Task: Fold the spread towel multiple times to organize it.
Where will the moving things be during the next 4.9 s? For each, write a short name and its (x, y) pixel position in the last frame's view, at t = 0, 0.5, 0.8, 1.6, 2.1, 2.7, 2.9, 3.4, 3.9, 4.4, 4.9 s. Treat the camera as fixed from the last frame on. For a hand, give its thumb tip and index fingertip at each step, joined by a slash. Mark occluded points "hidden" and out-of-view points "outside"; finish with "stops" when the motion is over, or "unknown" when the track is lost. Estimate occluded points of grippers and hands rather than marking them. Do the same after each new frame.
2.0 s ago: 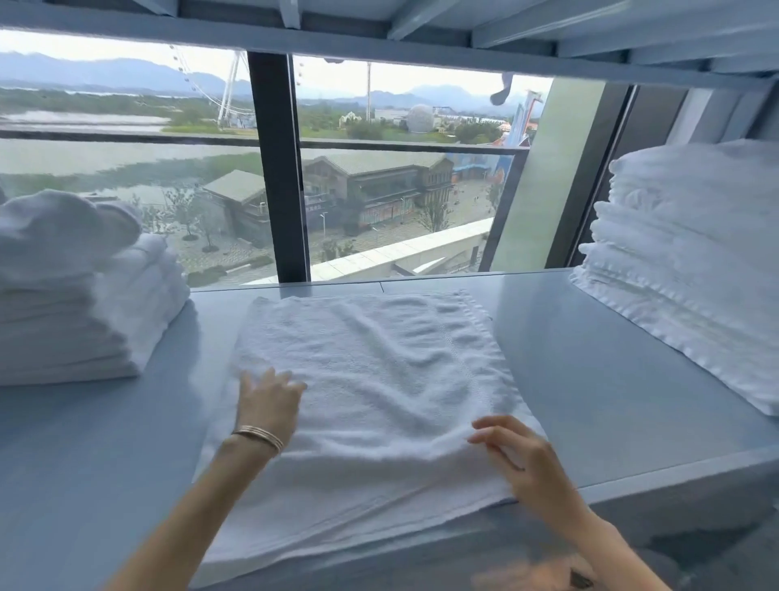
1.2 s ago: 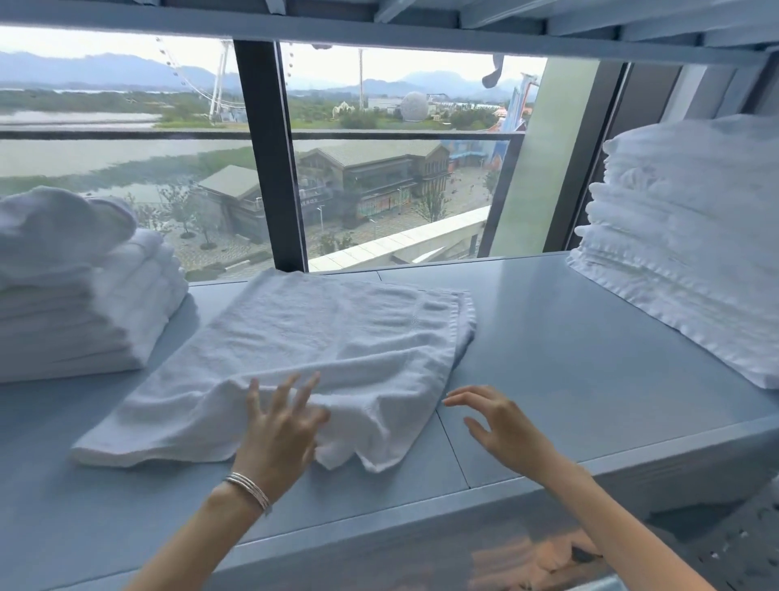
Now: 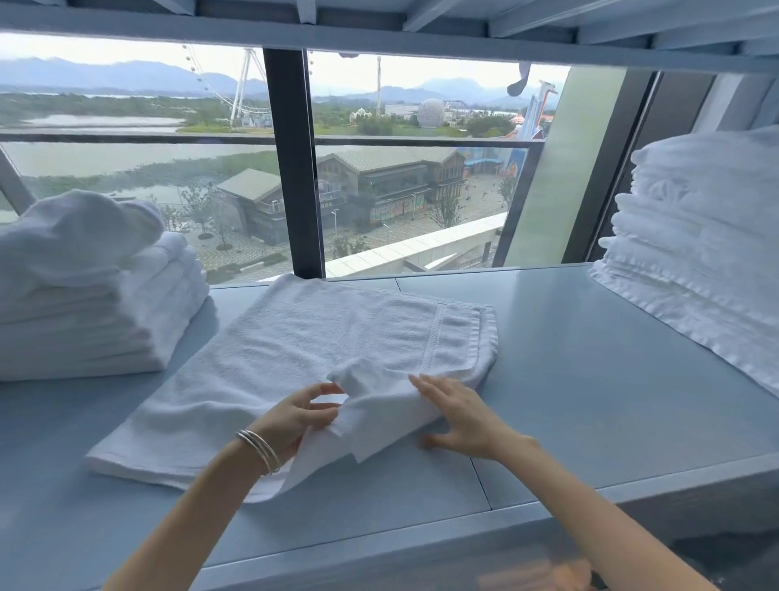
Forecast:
white towel with woven border: (323, 372) (317, 368) (319, 371) (356, 377) (447, 405) (437, 375) (439, 375) (443, 375) (439, 389) (433, 396) (434, 393)
left hand: (339, 416)/(349, 393) (338, 390)/(345, 368) (365, 420)/(385, 400) (367, 401)/(383, 374) (416, 430)/(443, 408) (328, 414)/(337, 376) (318, 454)/(337, 388) (303, 378)/(306, 373) (274, 490)/(282, 484) (275, 500)/(277, 506) (246, 482)/(291, 487)
right hand: (417, 441)/(411, 369) (338, 424)/(353, 359) (434, 390)/(412, 383) (424, 436)/(420, 433) (488, 387)/(485, 364) (439, 422)/(442, 389) (380, 439)/(375, 408) (409, 423)/(365, 388) (445, 461)/(408, 452) (460, 501)/(415, 476) (459, 505)/(409, 470)

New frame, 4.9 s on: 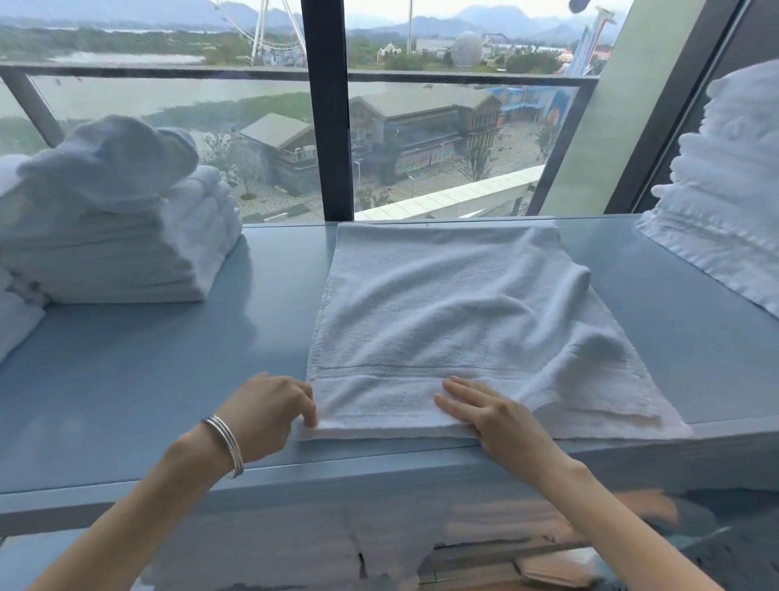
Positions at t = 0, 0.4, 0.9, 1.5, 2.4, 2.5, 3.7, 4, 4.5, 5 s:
white towel with woven border: (469, 331) (460, 336) (451, 341) (445, 337) (453, 343) (453, 340) (455, 343) (453, 341) (447, 327) (440, 322)
left hand: (288, 399)/(328, 408) (428, 400)/(433, 358) (427, 410)/(430, 374) (426, 414)/(426, 380) (378, 322)/(376, 299) (389, 319)/(381, 298) (391, 277)/(382, 278) (412, 277)/(402, 265) (389, 270)/(381, 266) (391, 271)/(374, 253)
right hand: (485, 437)/(439, 402) (520, 438)/(487, 389) (596, 390)/(587, 375) (671, 443)/(643, 417) (587, 341)/(587, 323) (579, 333)/(578, 317) (454, 277)/(450, 263) (467, 274)/(467, 268) (468, 262)/(469, 264) (456, 264)/(450, 248)

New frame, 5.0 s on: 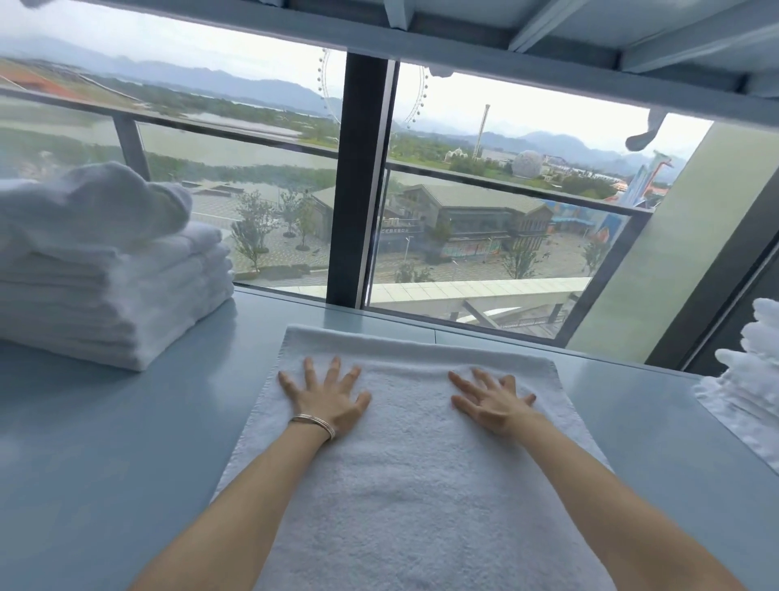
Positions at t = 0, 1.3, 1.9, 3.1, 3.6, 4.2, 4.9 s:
white towel with woven border: (414, 469) (404, 526) (409, 507) (397, 546) (381, 513) (358, 508) (353, 511)
left hand: (368, 387)/(356, 357) (305, 520)/(336, 418) (307, 428)/(309, 410) (276, 378)/(284, 362) (323, 443)/(331, 402) outside/(454, 557) outside
right hand: (451, 396)/(449, 371) (500, 539)/(497, 448) (534, 536)/(518, 484) (579, 457)/(586, 460) (470, 497)/(489, 452) outside outside

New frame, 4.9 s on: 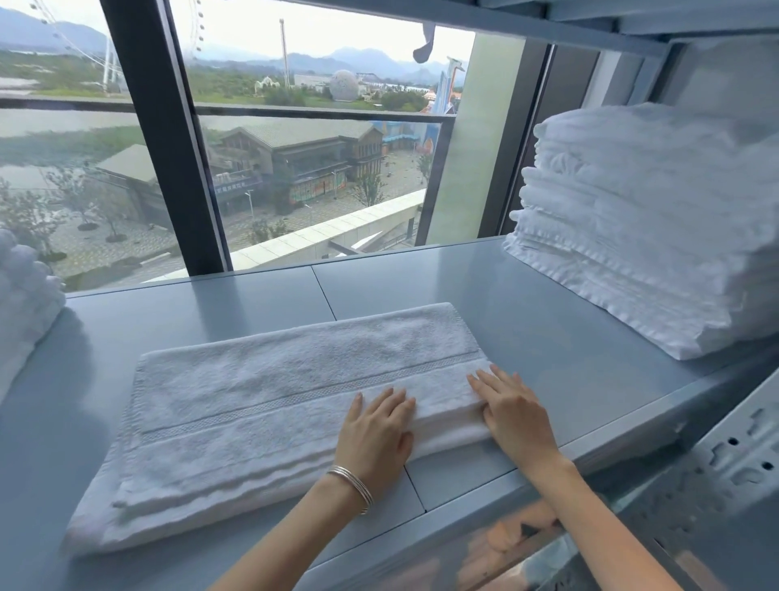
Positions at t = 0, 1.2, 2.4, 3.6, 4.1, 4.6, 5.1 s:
white towel with woven border: (298, 420) (323, 408) (331, 417) (332, 416) (304, 419) (359, 439) (363, 425)
left hand: (409, 438)/(414, 416) (279, 499)/(286, 471) (307, 384)/(301, 351) (247, 381)/(250, 351) (247, 414)/(223, 387) (320, 417)/(329, 365) (305, 424)/(320, 363)
right hand: (497, 426)/(473, 390) (374, 429)/(368, 396) (313, 388)/(312, 358) (441, 366)/(445, 340) (361, 412)/(368, 367) (411, 422)/(409, 365) (415, 427)/(411, 377)

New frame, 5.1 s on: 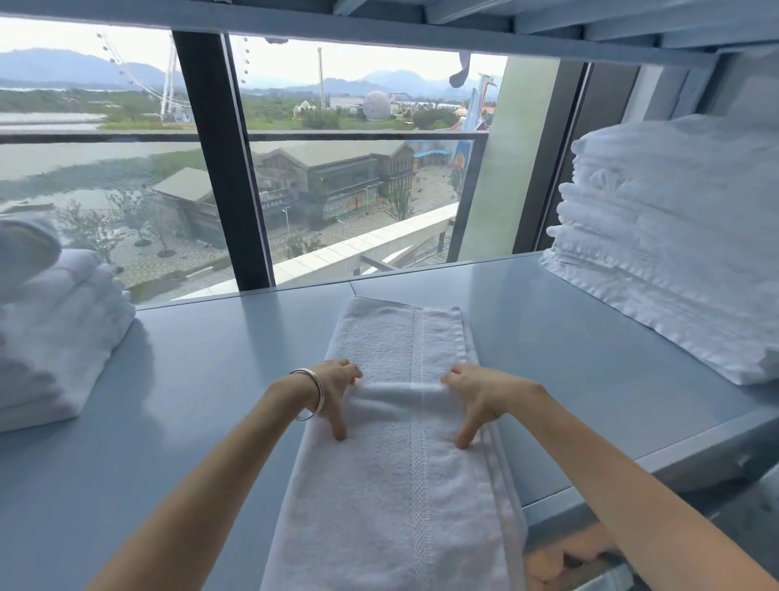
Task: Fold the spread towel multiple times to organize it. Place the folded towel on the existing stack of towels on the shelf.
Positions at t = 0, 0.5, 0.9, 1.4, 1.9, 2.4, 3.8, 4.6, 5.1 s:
white towel with woven border: (402, 439) (407, 383) (402, 397) (385, 430) (390, 422) (375, 422) (127, 531) outside outside
left hand: (346, 434)/(360, 376) (342, 341)/(343, 315) (335, 454)/(356, 423) (387, 502)/(398, 452) (284, 472)/(332, 425) (243, 423)/(271, 384) (145, 543)/(103, 511) outside outside
right hand: (453, 443)/(448, 393) (464, 342)/(462, 313) (497, 453)/(461, 437) (477, 384)/(436, 352) (391, 394)/(380, 378) (408, 365)/(396, 342) outside/(135, 556) outside outside

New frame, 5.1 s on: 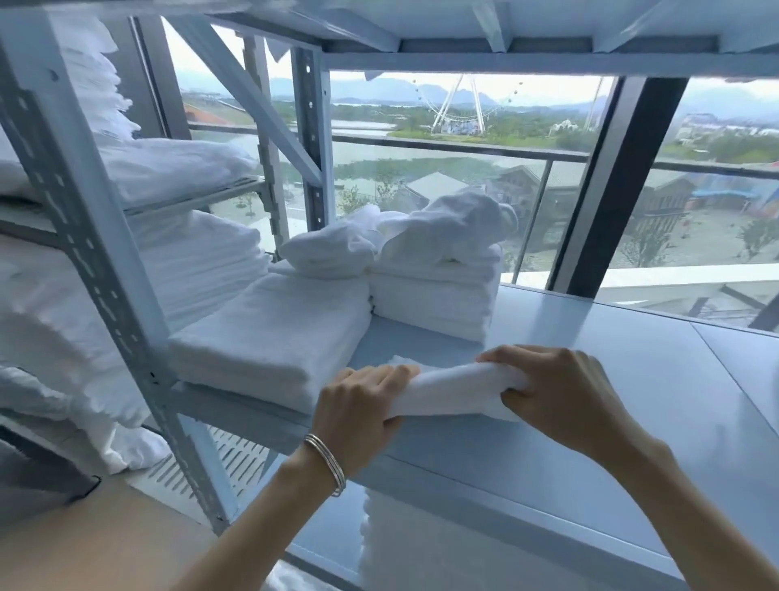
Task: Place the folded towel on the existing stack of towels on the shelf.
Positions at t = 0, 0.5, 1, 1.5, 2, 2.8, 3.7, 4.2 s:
white towel with woven border: (450, 390) (414, 273) (284, 191) (292, 302) (283, 314) (297, 329) stops
left hand: (394, 420)/(415, 376) (357, 227)/(374, 203) (192, 164)/(215, 142) (189, 326)/(222, 315) (197, 363)/(224, 325) (279, 322)/(283, 294) (308, 289)/(315, 267) (340, 281)/(351, 261)
right hand: (517, 392)/(480, 363) (449, 232)/(421, 197) (295, 203)/(273, 161) (280, 356)/(280, 312) (289, 364)/(268, 330) (313, 291)/(329, 275) (297, 322)/(322, 295) (368, 262)/(377, 227)

